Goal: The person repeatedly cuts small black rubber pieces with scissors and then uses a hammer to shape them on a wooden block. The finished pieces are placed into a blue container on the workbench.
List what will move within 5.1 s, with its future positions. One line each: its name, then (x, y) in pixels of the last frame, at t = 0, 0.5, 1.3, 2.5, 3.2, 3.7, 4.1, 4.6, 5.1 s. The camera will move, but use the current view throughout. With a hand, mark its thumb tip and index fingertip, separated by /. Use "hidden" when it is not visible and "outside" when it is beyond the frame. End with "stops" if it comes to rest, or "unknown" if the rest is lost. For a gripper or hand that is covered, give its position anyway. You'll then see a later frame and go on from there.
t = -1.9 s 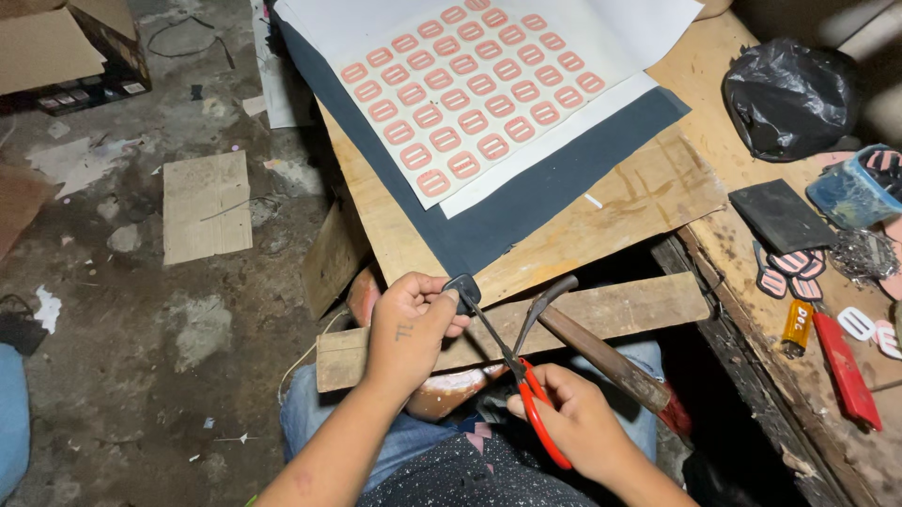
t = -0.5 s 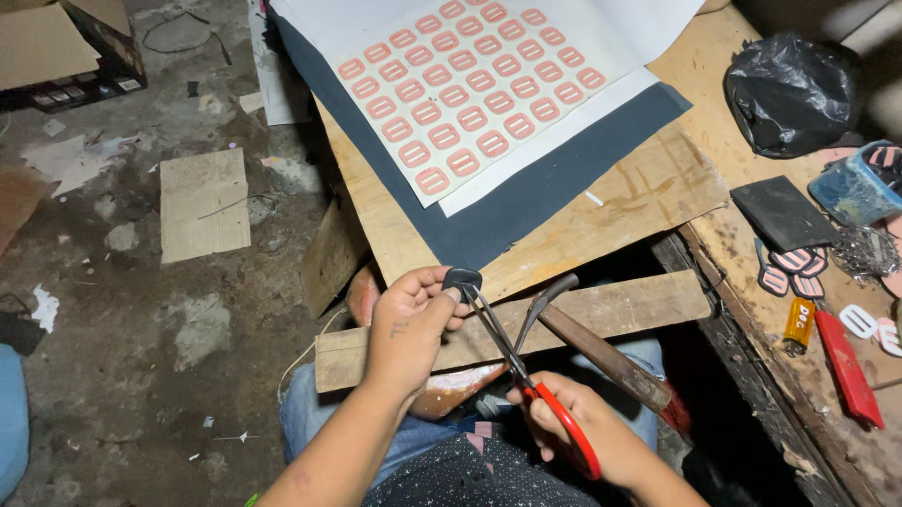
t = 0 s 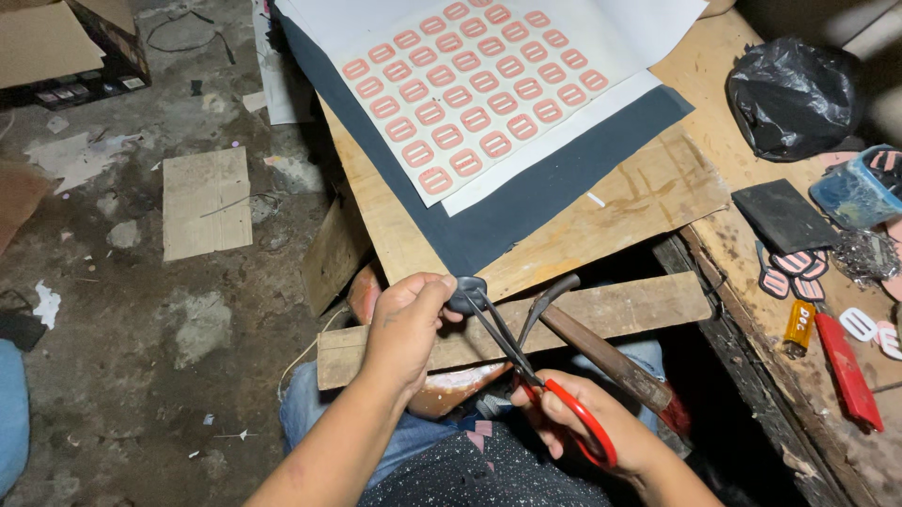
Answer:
red-handled scissors: (537, 382) (528, 380) (744, 200) (798, 236) stops
wooden-handled hammer: (581, 339) (581, 339) (581, 339) (578, 344) (569, 406) (576, 417) (590, 419) (588, 393) (588, 394)
small black rubber buckle piece: (468, 294) (465, 295) (446, 279) (500, 324) (522, 335) (534, 355) (542, 377) (523, 338) (542, 376)
left hand: (450, 284)/(462, 292) (446, 282)/(462, 295) (441, 286)/(445, 266) (489, 324)/(493, 315) (516, 352)/(513, 335) (522, 370)/(528, 357) (518, 375)/(524, 370) (509, 358)/(509, 350) (534, 373)/(535, 357)
right hand: (543, 396)/(518, 404) (527, 400)/(521, 403) (729, 236)/(765, 224) (587, 376)/(608, 345) (562, 420)/(562, 381) (559, 425)/(566, 399) (562, 427)/(591, 417) (565, 389)/(584, 372) (562, 399)/(578, 371)

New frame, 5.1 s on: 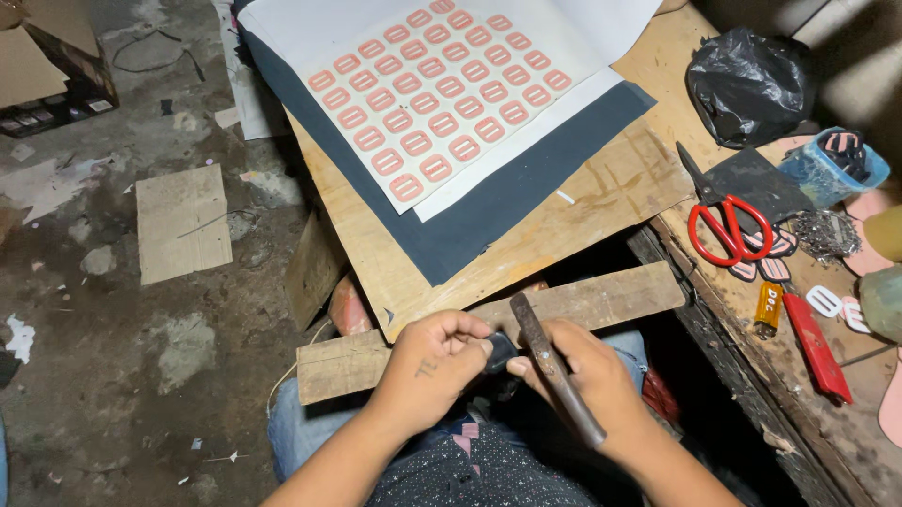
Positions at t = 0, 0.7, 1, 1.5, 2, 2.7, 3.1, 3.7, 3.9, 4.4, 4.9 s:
wooden-handled hammer: (555, 372) (537, 398) (552, 401) (548, 396) (562, 320) (545, 347) (536, 345) (536, 350) (537, 325) (548, 325) (581, 374)
small black rubber buckle piece: (498, 351) (491, 327) (504, 353) (494, 348) (489, 338) (486, 336) (484, 335) (487, 333) (485, 337) (487, 338) (486, 328)
left hand: (489, 348)/(491, 334) (481, 348)/(481, 339) (486, 356)/(489, 351) (476, 351)/(478, 345) (491, 369)/(483, 352) (490, 364)/(482, 353) (487, 363)/(481, 352) (485, 360)/(471, 338) (487, 361)/(470, 331) (488, 362)/(471, 330) (478, 334)/(483, 312)
right hand: (513, 368)/(527, 342) (495, 397)/(513, 379) (503, 391)/(529, 390) (507, 397)/(530, 391) (560, 353)/(570, 318) (539, 360)/(523, 321) (529, 354)/(523, 314) (521, 366)/(518, 333) (522, 352)/(521, 326) (541, 355)/(532, 327) (545, 377)/(546, 340)

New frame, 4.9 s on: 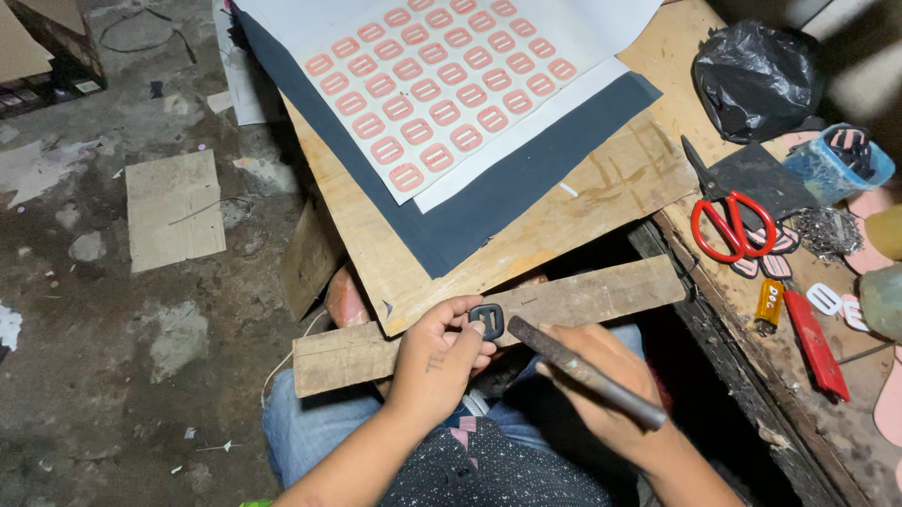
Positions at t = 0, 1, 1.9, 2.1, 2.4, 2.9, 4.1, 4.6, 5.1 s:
wooden-handled hammer: (581, 369) (556, 381) (553, 392) (556, 381) (558, 376) (553, 381) (540, 398) (565, 345) (538, 335)
small black rubber buckle piece: (485, 321) (498, 343) (501, 344) (504, 354) (489, 339) (491, 347) (485, 346) (504, 330) (491, 325)
left hand: (477, 327)/(482, 304) (480, 341)/(496, 324) (486, 344)/(502, 327) (491, 356)/(511, 341) (478, 339)/(491, 328) (476, 350)/(492, 336) (480, 355)/(487, 342) (491, 342)/(493, 332) (491, 365)/(489, 342)
right hand: (544, 371)/(546, 334) (539, 392)/(528, 350) (529, 395)/(519, 352) (529, 392)/(514, 360) (516, 384)/(516, 354) (512, 383)/(515, 352) (509, 386)/(511, 355) (556, 362)/(567, 335) (530, 358)/(525, 316)

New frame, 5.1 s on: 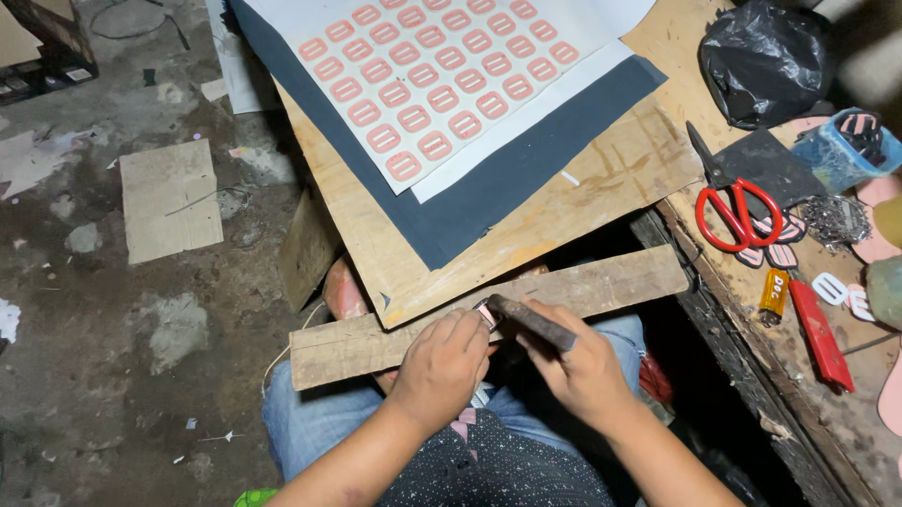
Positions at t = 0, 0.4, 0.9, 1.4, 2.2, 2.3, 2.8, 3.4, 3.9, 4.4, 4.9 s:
wooden-handled hammer: (536, 324) (543, 326) (530, 334) (540, 337) (546, 318) (538, 321) (524, 315) (551, 312) (543, 312) (568, 320) (568, 320)
small black rubber buckle piece: (488, 314) (489, 317) (492, 315) (494, 314) (494, 326) (493, 324) (487, 326) (494, 315) (498, 325) (525, 308) (850, 146)
left hand: (488, 355)/(485, 332) (488, 356)/(488, 332) (485, 358)/(488, 327) (487, 354)/(489, 327) (492, 352)/(492, 333) (491, 352)/(492, 333) (488, 353)/(488, 340) (476, 313)/(484, 323) (479, 326)/(487, 335) (478, 329)/(481, 330) (469, 335)/(471, 333)
right hand: (528, 348)/(523, 306) (543, 350)/(530, 306) (525, 357)/(512, 319) (534, 361)/(524, 318) (524, 334)/(522, 305) (521, 338)/(517, 308) (516, 336)/(504, 306) (546, 326)/(550, 291) (541, 322)/(544, 299) (543, 304)/(543, 293) (886, 125)/(877, 127)

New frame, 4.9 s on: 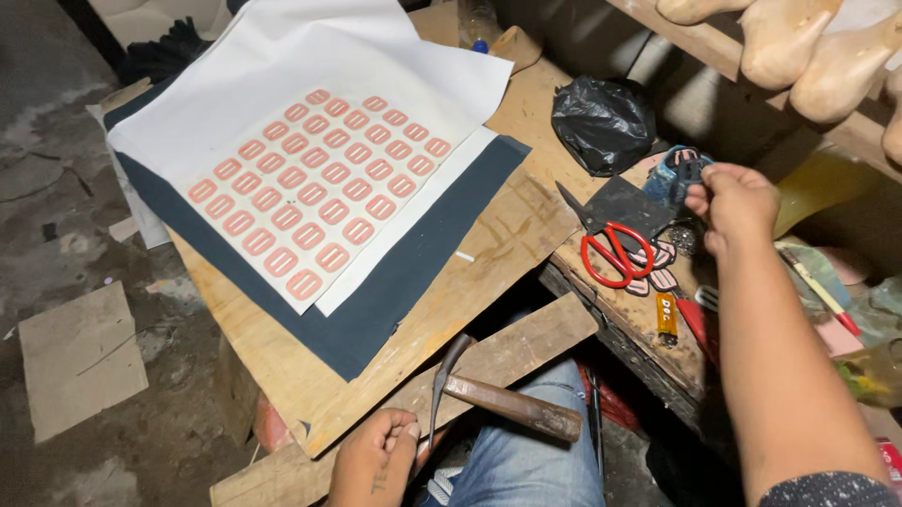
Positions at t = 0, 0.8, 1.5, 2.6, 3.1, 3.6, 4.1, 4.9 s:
red-handled scissors: (600, 235) (600, 235) (600, 235) (600, 235) (600, 235) (595, 233) (609, 224) (456, 437)
small black rubber buckle piece: hidden hidden hidden hidden (455, 308) (387, 382) (375, 391) (365, 383)
black rectangular rubber sheet: (627, 210) (627, 210) (636, 151) (551, 180) stops
left hand: (414, 428)/(416, 424) (408, 427)/(408, 421) (405, 426)/(406, 418) (413, 423)/(415, 415) (395, 396)/(404, 381) (381, 392)/(384, 368) (371, 384)/(370, 371) (348, 384)/(351, 373)
right hand: (706, 155)/(701, 157) (656, 248)/(658, 242) (659, 165)/(667, 158) (597, 237)/(603, 225) (473, 322)/(468, 309) (593, 244)/(616, 229) (608, 248)/(617, 235) (475, 443)/(457, 458)

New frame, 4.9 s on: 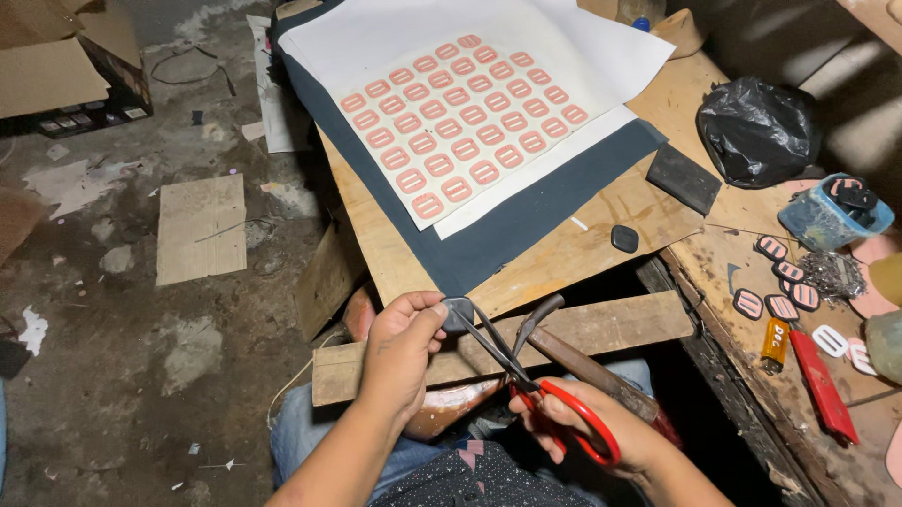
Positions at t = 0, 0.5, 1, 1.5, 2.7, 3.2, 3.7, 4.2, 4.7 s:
left hand: (442, 310)/(445, 302) (436, 310)/(445, 299) (436, 314)/(446, 303) (435, 310)/(439, 289) (422, 300)/(445, 302) (433, 299)/(450, 319) (435, 307)/(441, 332) (444, 314)/(452, 307) (440, 312)/(454, 320)
right hand: (544, 399)/(517, 410) (537, 396)/(520, 414) (532, 408)/(519, 417) (531, 409)/(522, 419) (555, 389)/(527, 430) (528, 417)/(534, 428) (526, 415)/(533, 428) (539, 408)/(518, 422) (549, 401)/(527, 427)

